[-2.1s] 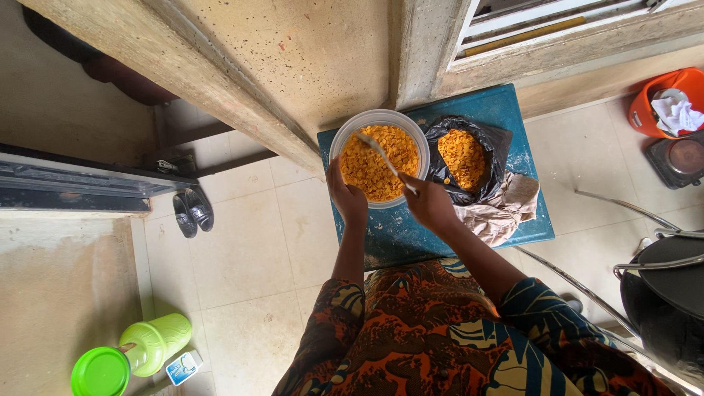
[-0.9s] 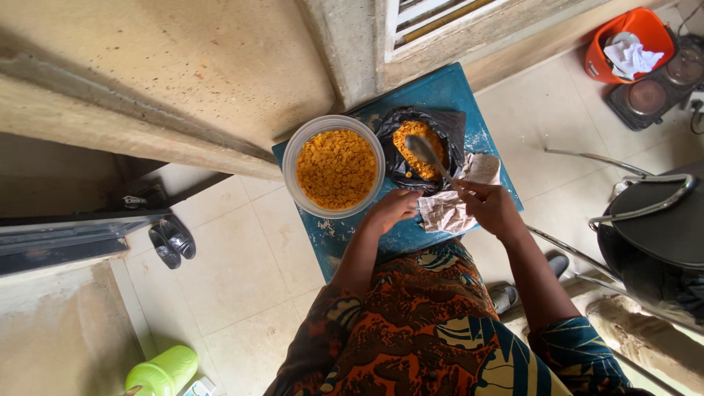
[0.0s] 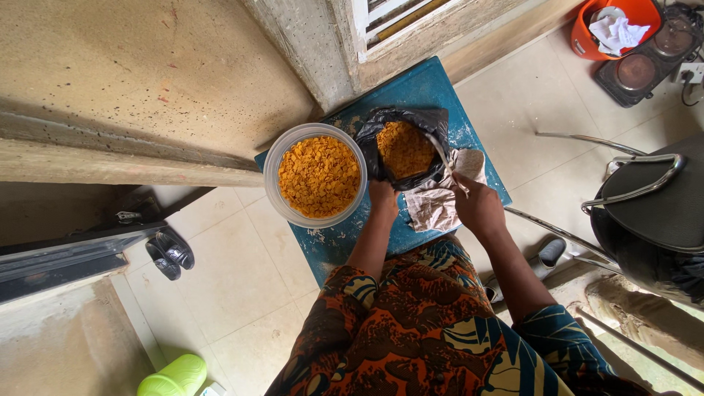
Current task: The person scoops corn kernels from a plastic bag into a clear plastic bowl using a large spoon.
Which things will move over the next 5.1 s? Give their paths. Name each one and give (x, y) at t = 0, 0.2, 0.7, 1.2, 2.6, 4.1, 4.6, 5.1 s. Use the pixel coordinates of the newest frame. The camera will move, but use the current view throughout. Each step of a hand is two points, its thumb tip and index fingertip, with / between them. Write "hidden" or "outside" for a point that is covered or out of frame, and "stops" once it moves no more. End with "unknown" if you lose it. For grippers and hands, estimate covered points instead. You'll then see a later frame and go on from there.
large metal spoon: (447, 163) (449, 162) (421, 166) (408, 172) (425, 179) (283, 194) (308, 180) (298, 212)
black plastic bag of corn kernels: (404, 148) (407, 145) (392, 150) (394, 144) (395, 165) stops
left hand: (391, 177)/(388, 169) (397, 174)/(396, 166) (386, 184)/(350, 171) (381, 168)/(364, 163) (399, 172)/(374, 151) (255, 202)/(241, 176) (254, 202)/(235, 179) (253, 203)/(233, 180)
right hand: (457, 188)/(453, 173) (460, 187)/(458, 176) (432, 193)/(429, 178) (428, 186)/(416, 181) (446, 199)/(434, 194) (304, 227)/(302, 208) (321, 214)/(321, 198) (320, 245)/(316, 223)

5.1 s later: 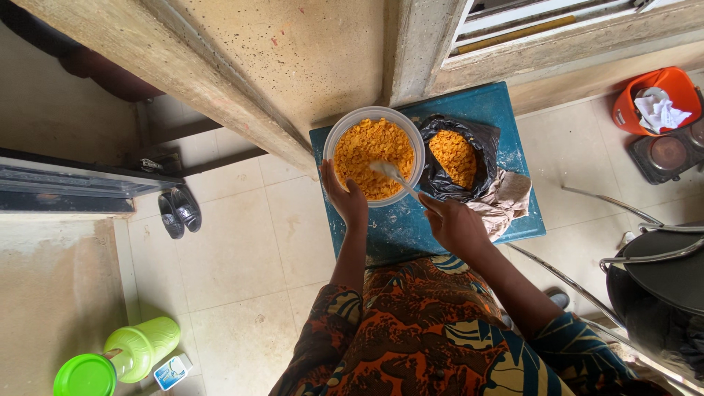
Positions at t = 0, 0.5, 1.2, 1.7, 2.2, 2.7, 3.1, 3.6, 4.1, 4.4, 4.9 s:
large metal spoon: (403, 183) (398, 177) (408, 161) (371, 146) (483, 141) (506, 160) (504, 140) (466, 136) (460, 148) (457, 161) (468, 168)
black plastic bag of corn kernels: (458, 157) (458, 157) (458, 157) (458, 157) (458, 157) (453, 147) (448, 135) (423, 139) (426, 146) (425, 147) (429, 152)
left hand: (347, 181)/(328, 159) (344, 189)/(330, 156) (339, 193)/(326, 161) (335, 190)/(321, 160) (446, 177)/(441, 171) (454, 160)/(443, 165) (456, 143)/(439, 142) (426, 158)/(398, 153) (427, 164)/(403, 152) (434, 167)/(418, 153) (439, 168)/(409, 167)
right hand: (426, 213)/(420, 193) (423, 204)/(414, 188) (431, 193)/(423, 177) (397, 178)/(388, 162) (491, 181)/(494, 161) (521, 189)/(520, 173) (518, 166)/(516, 152) (481, 161)/(476, 148) (472, 170)/(468, 164) (474, 172)/(465, 170) (489, 180)/(478, 183)

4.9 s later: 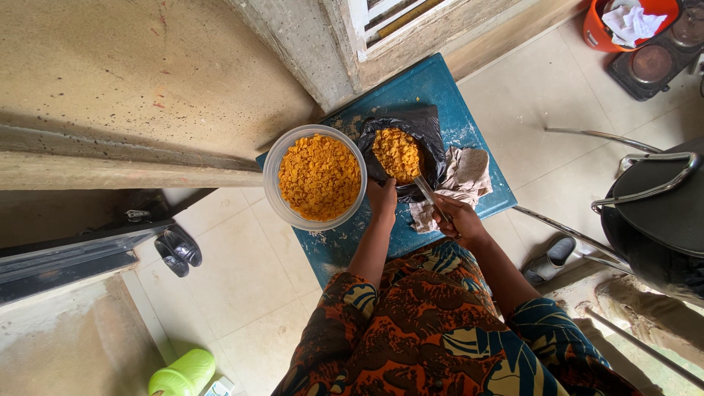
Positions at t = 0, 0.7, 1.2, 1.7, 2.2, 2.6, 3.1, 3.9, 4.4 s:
large metal spoon: (420, 183) (465, 188) (441, 186) (363, 195) (301, 191) (269, 209) (281, 201) (260, 203) (274, 213)
left hand: (394, 179)/(364, 175) (442, 190)/(413, 162) (399, 181)/(380, 154) (281, 211)/(252, 191) (254, 223)/(229, 193) (237, 226)/(212, 196) (230, 223)/(205, 196) (226, 224)/(201, 196) (223, 221)/(198, 194)
right hand: (441, 199)/(430, 200) (485, 211)/(478, 217) (464, 208)/(455, 211) (389, 213)/(378, 202) (324, 225)/(322, 209) (291, 247)/(292, 228) (293, 236)/(297, 219) (281, 228)/(276, 212) (296, 245)/(292, 229)

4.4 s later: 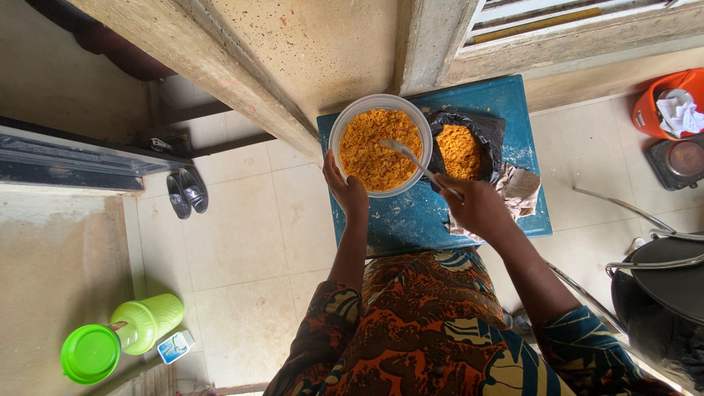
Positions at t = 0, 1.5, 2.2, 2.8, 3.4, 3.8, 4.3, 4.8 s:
large metal spoon: (418, 164) (460, 152) (552, 162) (556, 150) (557, 141) (545, 149) stops
black plastic bag of corn kernels: (464, 152) (464, 152) (470, 142) (471, 143) (475, 136) (481, 139) (480, 141) (488, 140)
left hand: (350, 178)/(329, 150) (393, 168)/(379, 152) (501, 164)/(486, 162) (483, 159)/(467, 159) (478, 177)/(458, 169) (494, 150)/(447, 161) (472, 156)/(464, 151) (481, 168)/(451, 156)
right hand: (442, 194)/(434, 181) (476, 185)/(473, 165) (558, 202)/(564, 185) (569, 182)/(567, 168) (564, 167)/(564, 152) (552, 171)/(550, 159) (554, 181)/(557, 165) (553, 182)/(551, 167)

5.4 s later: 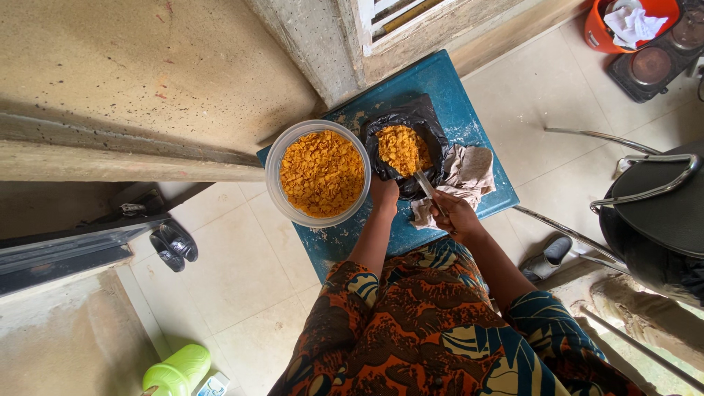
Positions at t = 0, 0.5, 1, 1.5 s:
large metal spoon: (421, 178) (427, 181) (434, 194) (410, 190)
black plastic bag of corn kernels: (405, 148) (407, 151) (405, 167) (405, 167)
left hand: (392, 185)/(373, 168) (399, 183)/(368, 173) (406, 184)/(383, 163) (305, 198)/(285, 176)
right hand: (437, 192)/(433, 202) (447, 201)/(437, 204) (453, 214)/(450, 223) (431, 210)/(427, 218)

